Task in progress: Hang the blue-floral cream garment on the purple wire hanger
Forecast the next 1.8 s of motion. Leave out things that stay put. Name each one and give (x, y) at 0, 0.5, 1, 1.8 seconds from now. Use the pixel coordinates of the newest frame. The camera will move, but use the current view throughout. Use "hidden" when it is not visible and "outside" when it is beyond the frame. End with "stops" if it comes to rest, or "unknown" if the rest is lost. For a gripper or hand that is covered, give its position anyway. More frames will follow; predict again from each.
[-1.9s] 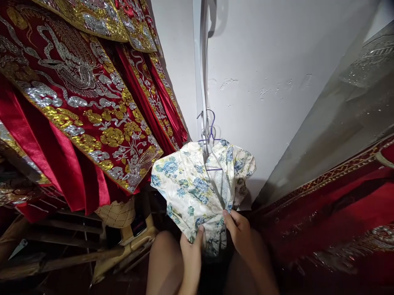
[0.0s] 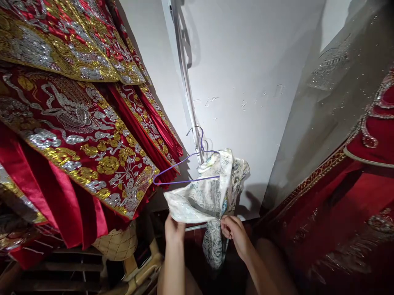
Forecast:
blue-floral cream garment: (211, 201) (214, 244) outside (205, 245)

